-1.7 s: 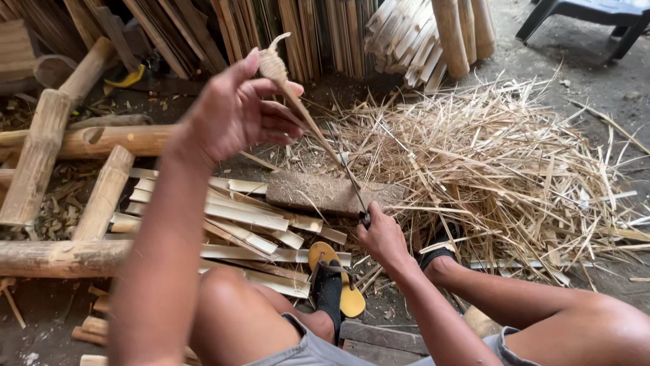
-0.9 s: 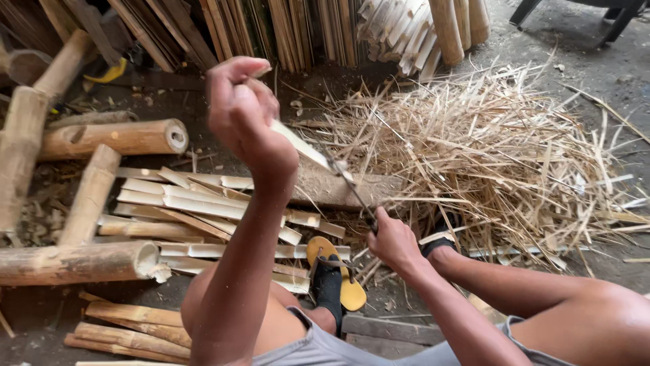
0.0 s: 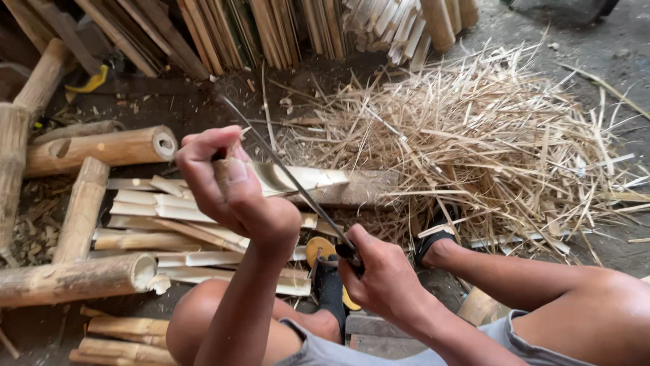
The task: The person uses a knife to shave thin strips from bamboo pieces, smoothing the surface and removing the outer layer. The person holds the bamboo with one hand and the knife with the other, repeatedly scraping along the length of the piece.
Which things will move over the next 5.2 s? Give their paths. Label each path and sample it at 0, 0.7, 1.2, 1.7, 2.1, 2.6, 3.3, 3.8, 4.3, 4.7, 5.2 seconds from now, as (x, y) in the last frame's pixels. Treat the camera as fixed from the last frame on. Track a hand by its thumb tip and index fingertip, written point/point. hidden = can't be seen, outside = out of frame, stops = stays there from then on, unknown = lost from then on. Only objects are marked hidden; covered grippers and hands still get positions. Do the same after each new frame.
long knife with black handle: (295, 183) (311, 183) (281, 172) (284, 182) (349, 190) (292, 175) (308, 181) (285, 180) (286, 180) (328, 186) (364, 200)
split bamboo strip: (279, 178) (264, 167) (247, 170) (242, 170) (237, 177) (263, 184) (260, 192) (254, 188) (241, 180) (245, 179) (254, 176)
left hand: (231, 155)/(231, 135) (196, 140)/(201, 120) (171, 145)/(167, 131) (153, 147)/(148, 134) (118, 170)/(133, 151) (184, 171)/(180, 156) (185, 170)/(186, 165) (175, 174)/(173, 164) (156, 162)/(156, 156) (145, 156)/(155, 149) (140, 166)/(198, 150)
right hand: (338, 246)/(347, 234) (343, 244)/(354, 235) (326, 234)/(333, 223) (330, 241)/(334, 230) (362, 229)/(367, 220) (321, 245)/(335, 233) (331, 237)/(338, 228) (320, 240)/(329, 228) (331, 233)/(337, 226) (360, 228)/(365, 221) (376, 236)/(380, 227)

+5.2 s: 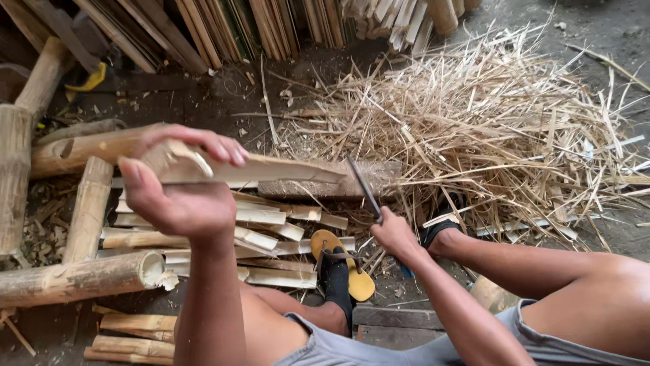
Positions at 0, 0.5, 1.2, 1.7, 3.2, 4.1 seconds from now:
long knife with black handle: (365, 189) (316, 177) (315, 174) (313, 181) (295, 169) (322, 172)
split bamboo strip: (249, 169) (251, 179) (232, 168) (232, 173) (233, 162) (262, 154)
left hand: (127, 161)/(188, 143) (150, 165)/(205, 176) (112, 154)/(174, 159) (98, 157)/(159, 161) (101, 150)/(172, 151) (244, 134)/(213, 129)
right hand: (377, 225)/(381, 216) (347, 247)/(355, 234) (338, 241)/(347, 225) (338, 241)/(344, 226) (333, 230)/(341, 222) (359, 235)/(360, 226)

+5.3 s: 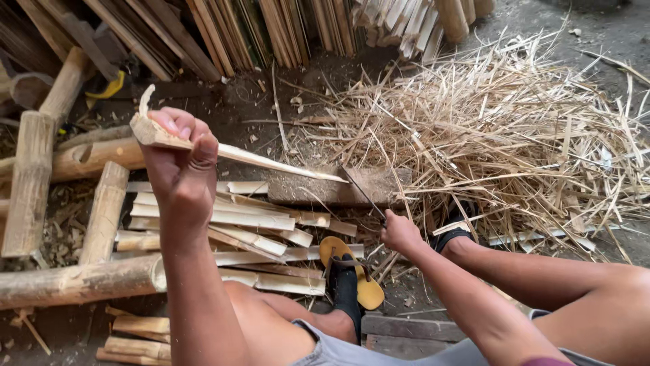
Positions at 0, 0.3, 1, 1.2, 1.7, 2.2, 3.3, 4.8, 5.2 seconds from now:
long knife with black handle: (365, 195) (317, 158) (302, 172) (307, 167) (301, 176) (320, 173) (354, 184) (386, 189) (351, 186)
split bamboo strip: (244, 157) (248, 145) (239, 152) (234, 147) (235, 148) (238, 135) (218, 126) (255, 118) (263, 158)
left hand: (209, 130)/(180, 131) (240, 126)/(201, 127) (218, 118)/(172, 108) (213, 119)/(178, 120) (201, 109)/(167, 113) (211, 97)/(182, 93) (194, 86)/(170, 75) (309, 144)/(307, 138) (227, 126)/(234, 139)
right hand: (379, 227)/(384, 217) (352, 227)/(358, 216) (332, 235)/(339, 230) (339, 240)/(342, 227) (343, 230)/(349, 222) (348, 229)/(353, 226) (365, 220)/(370, 215) (394, 232)/(401, 223) (381, 229)/(384, 219)

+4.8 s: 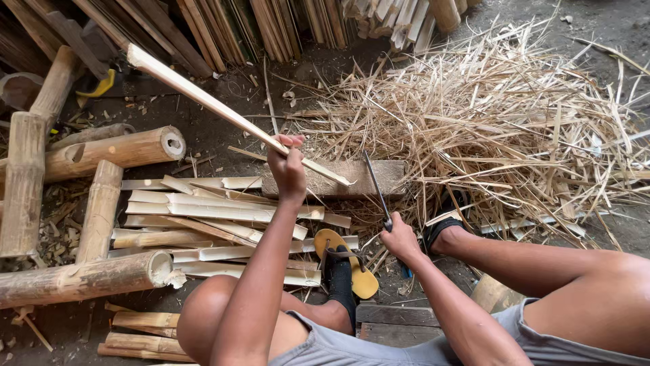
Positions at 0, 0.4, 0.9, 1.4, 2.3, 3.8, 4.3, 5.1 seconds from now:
long knife with black handle: (377, 190) (340, 188) (299, 194) (311, 185) (347, 177) (308, 195) (347, 194) (360, 199)
split bamboo strip: (242, 122) (246, 160) (240, 188) (230, 183) (217, 152) (245, 188) (235, 189) (232, 180)
left hand: (296, 146)/(294, 141) (208, 129)/(216, 142) (159, 173)/(180, 176) (134, 163)/(169, 171) (146, 142)/(171, 142) (178, 168)/(185, 184) (153, 163)/(166, 178) (144, 150)/(174, 168)
right hand: (385, 233)/(391, 223) (370, 230)/(374, 220) (317, 249)/(326, 232) (336, 232)/(342, 216) (353, 213)/(364, 203) (322, 240)/(332, 227) (354, 225)/(359, 209) (377, 238)/(383, 229)

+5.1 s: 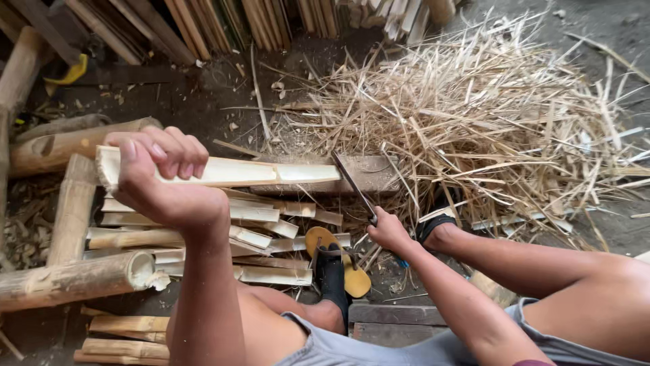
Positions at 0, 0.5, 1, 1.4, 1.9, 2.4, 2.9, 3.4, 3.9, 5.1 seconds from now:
long knife with black handle: (354, 187) (361, 185) (311, 170) (304, 172) (312, 191) (296, 170) (271, 161) (352, 189) (311, 165) (301, 148)
split bamboo strip: (223, 172) (236, 154) (235, 169) (215, 159) (233, 166) (228, 151) (209, 148) (209, 140) (229, 136) (228, 132)
left hand: (124, 140)/(159, 159) (135, 140)/(188, 129) (113, 168)/(204, 166) (74, 162)/(172, 161) (108, 153)/(207, 177) (85, 143)/(182, 167) (64, 133)/(157, 145) (153, 122)/(167, 110) (206, 112)/(191, 120) (209, 102)/(190, 112)
right hand: (372, 227)/(378, 217) (378, 216)/(384, 206) (337, 224)/(343, 213) (344, 219)/(348, 210) (345, 243)/(350, 229) (340, 228)/(340, 215) (328, 227)/(333, 215) (369, 225)/(372, 215) (340, 225)/(345, 218) (326, 219)/(335, 213)

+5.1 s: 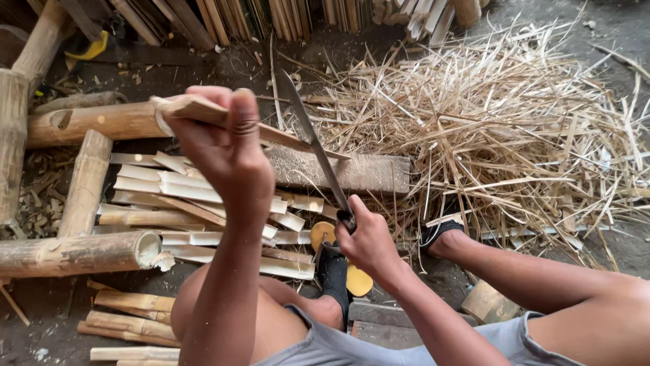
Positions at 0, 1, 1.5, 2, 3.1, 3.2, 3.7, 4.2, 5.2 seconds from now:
long knife with black handle: (317, 149) (334, 172) (357, 166) (358, 176) (204, 217) (199, 225) (206, 186) (218, 171) (360, 169)
split bamboo strip: (259, 130) (211, 101) (210, 100) (210, 96) (32, 249) (62, 260) (69, 332) (69, 332) hidden
split bamboo strip: (208, 192) (208, 192) (208, 192) (208, 192) (208, 192) (208, 192) (208, 192) (208, 192) (273, 134)
left hand: (237, 98)/(217, 108) (136, 51)/(122, 49) (144, 46)/(139, 53) (144, 45)/(120, 38) (172, 255)/(155, 260) (174, 264)/(150, 272) (202, 222)/(195, 218) (238, 197)/(240, 180) (245, 79)/(249, 77)
right hand: (337, 222)/(347, 216) (345, 205)/(353, 198) (368, 208)/(371, 194) (375, 215)/(381, 205) (247, 241)/(248, 229) (240, 245)/(240, 231) (234, 221)/(244, 214) (246, 210)/(253, 203) (378, 231)/(387, 223)

